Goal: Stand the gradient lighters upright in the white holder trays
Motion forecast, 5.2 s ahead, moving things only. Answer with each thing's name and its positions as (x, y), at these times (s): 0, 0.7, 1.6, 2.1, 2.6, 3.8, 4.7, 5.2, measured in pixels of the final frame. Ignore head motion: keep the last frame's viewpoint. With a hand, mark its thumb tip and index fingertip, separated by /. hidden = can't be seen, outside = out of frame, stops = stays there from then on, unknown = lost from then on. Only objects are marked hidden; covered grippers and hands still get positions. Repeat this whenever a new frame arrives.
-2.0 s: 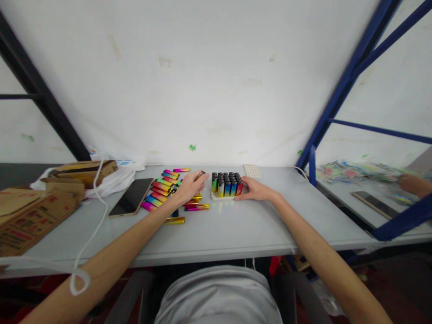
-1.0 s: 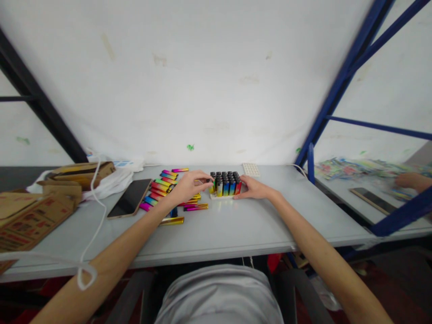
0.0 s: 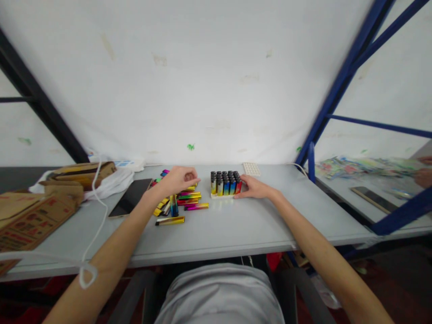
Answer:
green-gold gradient lighter: hidden hidden (185, 175) (194, 171) (195, 174) (198, 176) (214, 188) (214, 188)
left hand: (202, 182)/(195, 183) (192, 185)/(191, 184) (186, 179)/(189, 179) (199, 167)/(197, 168) (199, 163)/(201, 176) (201, 169)/(201, 175) (217, 189)/(216, 185) (217, 192)/(210, 194)

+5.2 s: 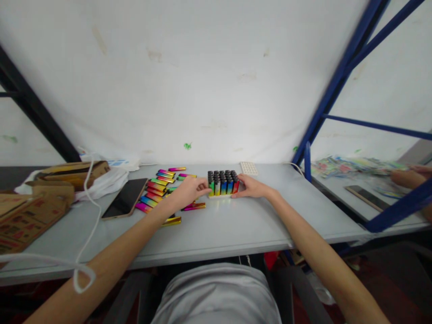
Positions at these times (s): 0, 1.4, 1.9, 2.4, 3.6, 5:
white holder tray full of lighters: (223, 190) (227, 171) stops
white holder tray: (248, 167) (248, 171) (248, 184) hidden (219, 187) (219, 187)
green-gold gradient lighter: (211, 188) (216, 169) stops
left hand: (214, 191)/(207, 194) (201, 180)/(199, 184) (200, 180)/(199, 184) (199, 178)/(197, 182) (195, 175)/(193, 173) (199, 174)/(196, 183)
right hand: (232, 198)/(230, 183) (236, 178)/(241, 167) (246, 182)/(257, 189) unknown

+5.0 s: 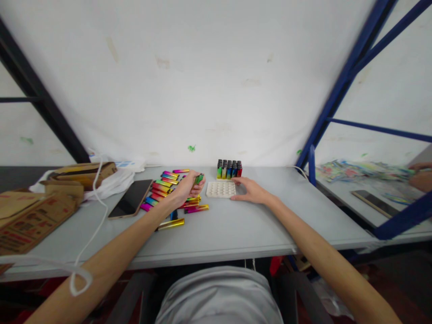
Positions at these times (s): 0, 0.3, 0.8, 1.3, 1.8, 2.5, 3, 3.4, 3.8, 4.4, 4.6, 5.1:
green-gold gradient lighter: (198, 180) (202, 181) (227, 179) (232, 178) stops
silver-gold gradient lighter: (171, 223) (171, 223) (171, 223) (171, 223) (171, 223) (171, 223) (171, 223) (171, 223) (175, 218) (202, 167) (204, 174) (203, 181)
left hand: (202, 175)/(200, 184) (207, 172)/(206, 180) (231, 179)/(231, 176) (233, 177)/(233, 173) (234, 177)/(234, 173) (216, 185)/(216, 184) (196, 197)/(194, 199) (189, 211)/(188, 206) (176, 219)/(178, 216) (209, 166)/(206, 167) (213, 166)/(210, 175) (206, 175)/(201, 187)

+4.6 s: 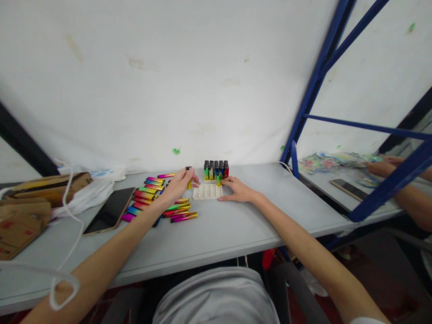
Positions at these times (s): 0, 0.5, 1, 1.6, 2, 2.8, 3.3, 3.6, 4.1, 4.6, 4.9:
silver-gold gradient lighter: (189, 177) (186, 185) (191, 188) (218, 184) stops
pink-gold gradient lighter: (166, 176) hidden hidden hidden hidden hidden (170, 174) (171, 164) (180, 177) (182, 182) (186, 183)
left hand: (197, 168)/(196, 178) (191, 178)/(187, 191) (196, 179)/(194, 191) (220, 182)/(220, 180) (220, 180)/(220, 179) (196, 167)/(194, 171) (167, 178)/(165, 178) (174, 166)/(169, 164) (181, 169)/(185, 175) (184, 178)/(182, 186) (188, 178)/(185, 188)

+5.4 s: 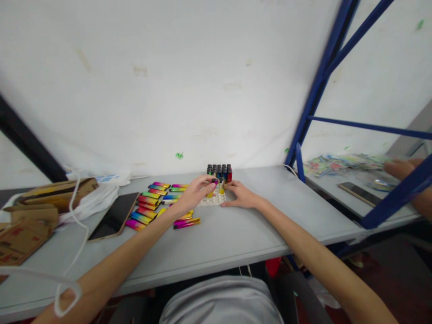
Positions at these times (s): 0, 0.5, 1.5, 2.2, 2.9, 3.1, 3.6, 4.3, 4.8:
pink-gold gradient lighter: (213, 187) (222, 190) (223, 189) (223, 189) (223, 189) (223, 189) (223, 189) (223, 189) hidden
pink-gold gradient lighter: hidden hidden (181, 204) (186, 190) (183, 187) (181, 187) (184, 187) (204, 198) (223, 192)
left hand: (217, 186)/(217, 183) (223, 189)/(225, 186) (182, 208)/(182, 207) (189, 181)/(186, 185) (193, 185)/(183, 196) (189, 185)/(182, 195) (194, 184)/(187, 196) (214, 187)/(211, 191) (227, 191)/(229, 190)

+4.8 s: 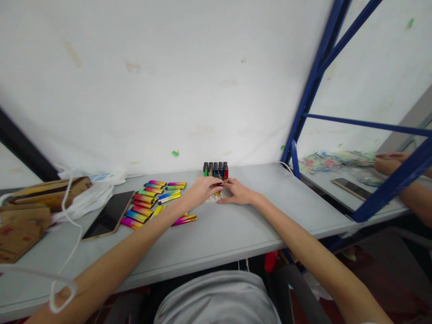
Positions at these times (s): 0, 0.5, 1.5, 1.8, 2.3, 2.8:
pink-gold gradient lighter: (177, 184) (177, 184) (179, 184) (178, 177) (176, 176) (192, 183)
left hand: (223, 188)/(225, 187) (221, 189)/(223, 184) (177, 184)/(176, 186) (180, 176)/(177, 176) (183, 162)/(184, 167) (196, 173)/(194, 188)

